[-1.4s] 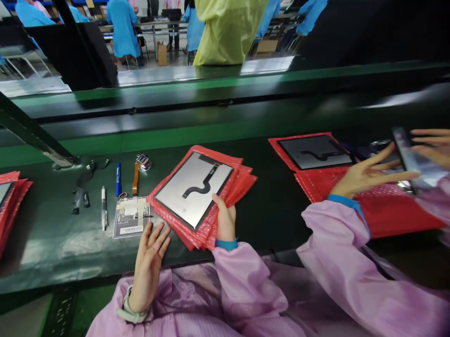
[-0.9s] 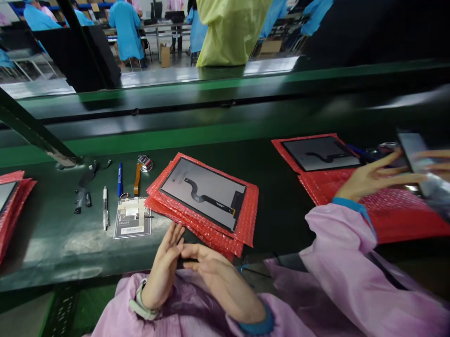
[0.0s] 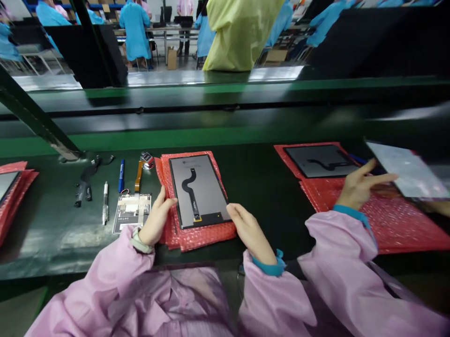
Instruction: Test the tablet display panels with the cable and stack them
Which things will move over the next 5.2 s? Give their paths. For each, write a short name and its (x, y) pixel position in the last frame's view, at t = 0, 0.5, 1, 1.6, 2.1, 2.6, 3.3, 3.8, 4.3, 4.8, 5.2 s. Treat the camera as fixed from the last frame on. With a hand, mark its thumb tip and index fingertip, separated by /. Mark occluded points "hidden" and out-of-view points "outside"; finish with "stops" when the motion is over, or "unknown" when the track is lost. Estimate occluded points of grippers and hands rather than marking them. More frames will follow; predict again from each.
blue marker pen: (122, 175) (122, 175) (122, 175) (119, 171) (165, 162) (197, 197) (216, 191) (223, 206) (217, 208) (216, 204) (197, 201)
blue marker cap: hidden hidden hidden hidden hidden hidden (172, 198) (167, 187) (170, 192) (173, 204) (170, 206)
left hand: (177, 199)/(176, 183) (130, 166)/(129, 159) (149, 163)/(146, 154) (124, 178)/(118, 181) (157, 177)/(156, 178) (189, 202)/(189, 214) (176, 194)/(183, 210) (176, 190)/(172, 185) (179, 197)/(180, 193) (182, 209)/(184, 207) (176, 211)/(179, 197)
right hand: (227, 204)/(223, 210) (212, 163)/(215, 168) (211, 160)/(211, 162) (211, 161)/(211, 163) (194, 172)/(189, 169) unknown

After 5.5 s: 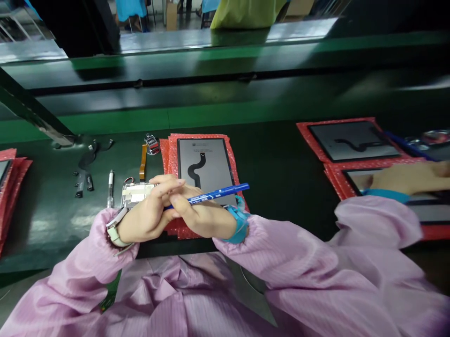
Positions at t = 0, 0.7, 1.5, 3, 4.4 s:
blue marker pen: (210, 196) (114, 149) (128, 154) stops
orange flex test cable: (143, 162) (143, 162) (143, 162) (158, 167) (170, 180)
left hand: (177, 208)/(183, 181) (114, 154)/(106, 144) (147, 169)/(137, 163) (160, 167)/(164, 172) (172, 183)/(167, 190)
right hand: (168, 194)/(150, 206) (197, 160)/(199, 147) (189, 180)/(193, 155) (183, 172)/(185, 181) (178, 183)/(176, 189)

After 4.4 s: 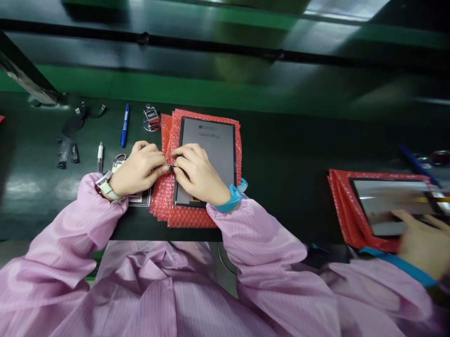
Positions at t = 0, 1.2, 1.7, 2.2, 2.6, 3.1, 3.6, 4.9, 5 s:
tablet display panel with black ribbon cable: (206, 162) (206, 162) (206, 162) (206, 162) (206, 162) (199, 159) (211, 159) (153, 153) (157, 152)
orange flex test cable: (166, 163) hidden (147, 157) (143, 154) stops
left hand: (168, 167)/(162, 173) (163, 166)/(161, 170) (144, 165)/(152, 152) (146, 196)/(152, 185) (170, 210)/(168, 190) (182, 215)/(173, 189) (196, 218)/(187, 187) (139, 135)/(148, 139) (139, 143)/(142, 145)
right hand: (175, 167)/(172, 174) (165, 167)/(162, 170) unknown

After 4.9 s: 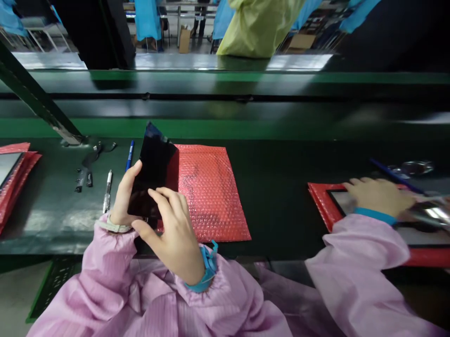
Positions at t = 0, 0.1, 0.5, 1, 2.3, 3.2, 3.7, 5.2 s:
tablet display panel with black ribbon cable: (151, 173) (155, 173) (159, 174) (159, 176) (195, 176) (159, 180) (158, 175) (166, 176)
left hand: (141, 161)/(148, 164) (142, 167)/(144, 169) (134, 184)/(137, 175) (137, 190)/(143, 165) (149, 219)/(148, 205) (142, 159)/(153, 152) (127, 169)/(146, 162) (124, 174)/(140, 165)
right hand: (138, 216)/(152, 189) (154, 210)/(163, 189) (170, 201)/(183, 179) (170, 203)/(188, 179) (183, 214)/(191, 182) (160, 212)/(176, 182) (183, 197)/(198, 176) (132, 207)/(133, 158)

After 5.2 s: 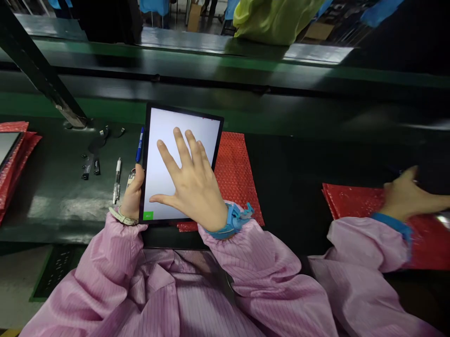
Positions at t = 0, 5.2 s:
tablet display panel with black ribbon cable: (179, 167) (165, 172)
left hand: (136, 163)/(152, 154) (112, 182)/(147, 187)
right hand: (148, 199)/(153, 145) (273, 281)/(267, 273)

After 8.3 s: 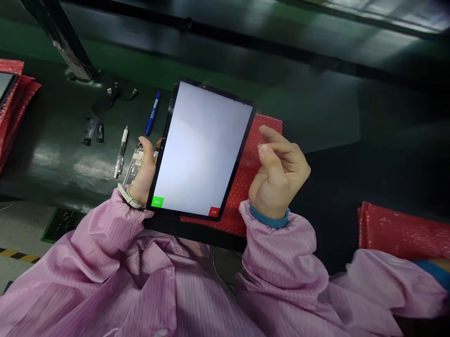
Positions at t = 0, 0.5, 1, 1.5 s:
clear protective film: (271, 117) (282, 113) (294, 116) (303, 121)
left hand: (143, 134)/(172, 133) (143, 135)/(174, 136) (145, 136)/(174, 136) (147, 136)/(179, 140)
right hand: (259, 148)/(260, 150) (262, 150)/(267, 146) (272, 152)/(271, 153) (277, 154)/(275, 154)

